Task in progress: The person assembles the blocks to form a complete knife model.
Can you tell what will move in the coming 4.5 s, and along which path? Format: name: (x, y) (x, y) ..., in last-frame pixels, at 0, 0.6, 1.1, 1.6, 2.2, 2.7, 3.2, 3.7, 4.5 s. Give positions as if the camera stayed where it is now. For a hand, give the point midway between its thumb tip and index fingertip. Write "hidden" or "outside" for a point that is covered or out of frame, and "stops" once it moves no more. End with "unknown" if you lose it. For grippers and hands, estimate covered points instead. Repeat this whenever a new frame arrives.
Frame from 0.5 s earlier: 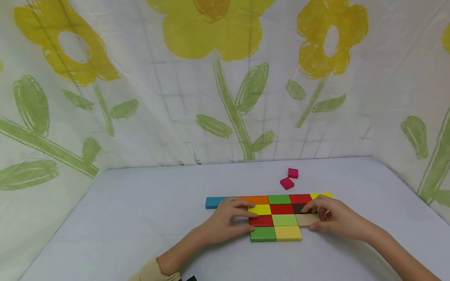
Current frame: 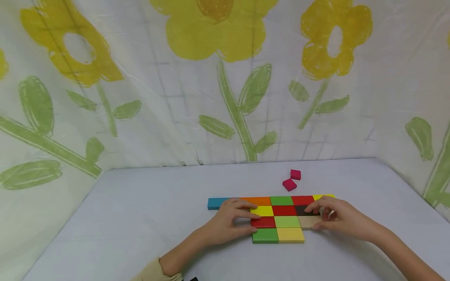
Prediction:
small magenta square block: (290, 185) (290, 185) (290, 185) (289, 185) (288, 185) (294, 185) (304, 189) (318, 200) (326, 208)
right hand: (308, 221) (305, 204) (294, 187) (288, 185) (287, 186) (293, 187) (303, 193) (318, 202) (326, 210)

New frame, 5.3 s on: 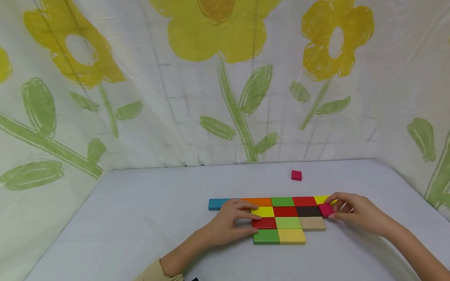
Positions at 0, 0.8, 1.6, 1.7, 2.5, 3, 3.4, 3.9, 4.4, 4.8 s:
right hand: (326, 212) (325, 213) (327, 212) (327, 211) (316, 196) (302, 182) (296, 175) (296, 175) (294, 179) (296, 180)

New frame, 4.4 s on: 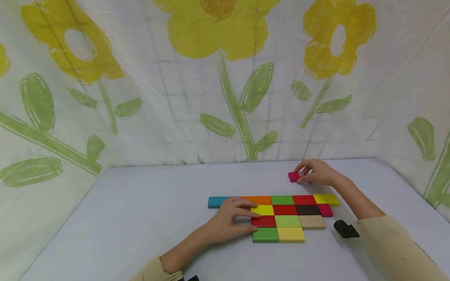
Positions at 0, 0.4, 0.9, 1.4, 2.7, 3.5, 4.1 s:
small magenta square block: (294, 176) (296, 178) (300, 183) (309, 192) (311, 229) (310, 233) (310, 234)
right hand: (293, 178) (295, 179) (300, 186) (309, 195) (313, 232) (312, 236) (310, 236)

